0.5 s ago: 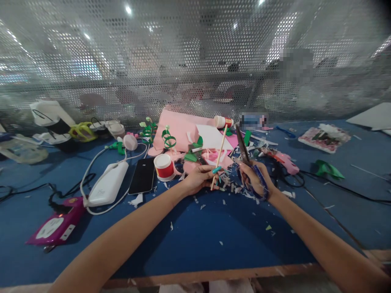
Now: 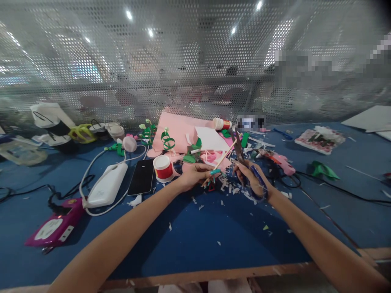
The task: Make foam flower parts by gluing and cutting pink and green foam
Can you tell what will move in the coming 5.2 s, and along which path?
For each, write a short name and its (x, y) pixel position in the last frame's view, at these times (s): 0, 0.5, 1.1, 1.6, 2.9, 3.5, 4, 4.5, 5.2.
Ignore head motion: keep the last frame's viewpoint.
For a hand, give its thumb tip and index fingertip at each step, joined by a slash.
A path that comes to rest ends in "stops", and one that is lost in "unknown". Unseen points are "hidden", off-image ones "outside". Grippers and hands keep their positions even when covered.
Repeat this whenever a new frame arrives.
large blue-handled scissors: (243, 161) (242, 160) (241, 162) (239, 164) (237, 163) (238, 162) (195, 139) (189, 136) (194, 134)
thin wooden stick: (219, 163) (217, 151) (217, 151) (209, 157) (210, 156) (212, 156) (181, 141) (178, 138) (181, 134)
left hand: (216, 173)/(218, 173) (200, 159)/(207, 157) (201, 158)/(209, 154) (198, 157)/(199, 165) (193, 165)/(200, 164) (165, 137)/(172, 135) (156, 158)/(162, 155) (157, 159)/(163, 155) (166, 148)/(165, 144)
right hand: (237, 165)/(236, 171) (235, 167)/(238, 171) (233, 167)/(234, 173) (230, 166)/(234, 176) (232, 168)/(231, 173) (232, 166)/(238, 172) (196, 144)/(204, 140) (187, 139)/(198, 137) (193, 138)/(202, 136)

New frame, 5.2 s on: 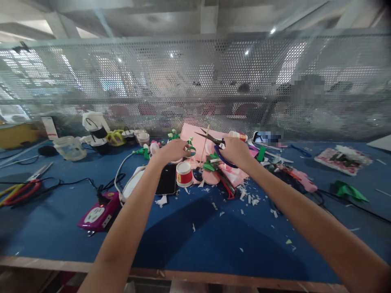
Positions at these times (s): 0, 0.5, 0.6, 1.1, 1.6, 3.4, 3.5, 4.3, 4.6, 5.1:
large blue-handled scissors: (218, 143) (244, 155) (251, 157) (252, 162) (251, 165) (254, 173) stops
thin wooden stick: (205, 142) (227, 150) (228, 151) (233, 154) (234, 158) hidden (238, 161) (236, 156) (235, 159) (237, 159)
left hand: (194, 153)/(191, 150) (219, 158)/(220, 166) (220, 159)/(220, 167) (222, 161)/(222, 168) (225, 163)/(228, 166) unknown

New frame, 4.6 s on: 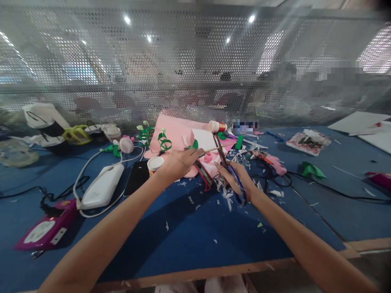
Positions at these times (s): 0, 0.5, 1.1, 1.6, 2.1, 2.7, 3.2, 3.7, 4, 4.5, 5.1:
left hand: (190, 158)/(202, 151) (193, 158)/(204, 152) (192, 159)/(205, 153) (194, 161)/(207, 152) (202, 164)/(210, 169) (200, 161)/(205, 169) (197, 159)/(201, 159) (195, 158)/(201, 154) (202, 157)/(204, 165) (199, 167)/(206, 166) (207, 161)/(210, 162)
right hand: (217, 166)/(223, 176) (219, 165)/(221, 173) (217, 166)/(223, 174) (222, 166)/(223, 171) (224, 168)/(225, 170) (225, 168)/(227, 170) (220, 167)/(223, 172) stops

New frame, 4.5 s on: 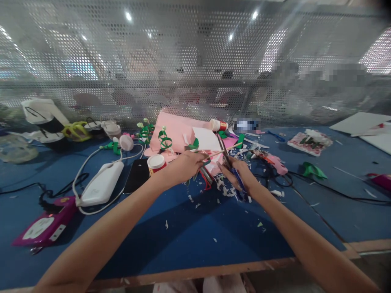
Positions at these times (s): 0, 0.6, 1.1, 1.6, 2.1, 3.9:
thin wooden stick: (213, 155) (213, 151) (211, 152) (213, 153) (212, 151) (212, 147)
left hand: (200, 165)/(207, 165) (208, 160)/(211, 161) (203, 158)/(207, 163) (203, 158)/(209, 160) (196, 160)/(205, 152) (198, 155)/(205, 149)

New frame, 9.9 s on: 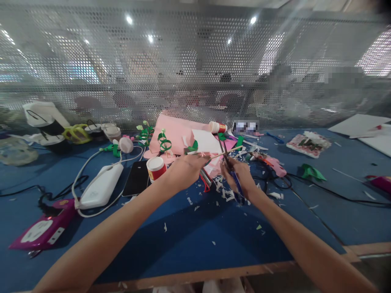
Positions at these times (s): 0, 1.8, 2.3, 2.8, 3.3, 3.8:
thin wooden stick: (213, 157) (216, 160) (214, 153) (210, 149) (214, 158) (212, 154)

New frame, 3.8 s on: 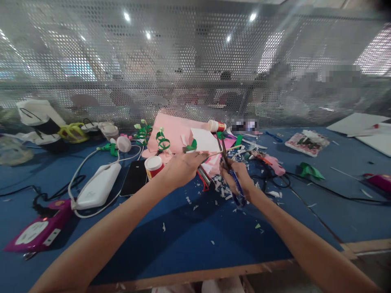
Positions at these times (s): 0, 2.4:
right hand: (221, 169)/(222, 172) (210, 178)/(217, 172)

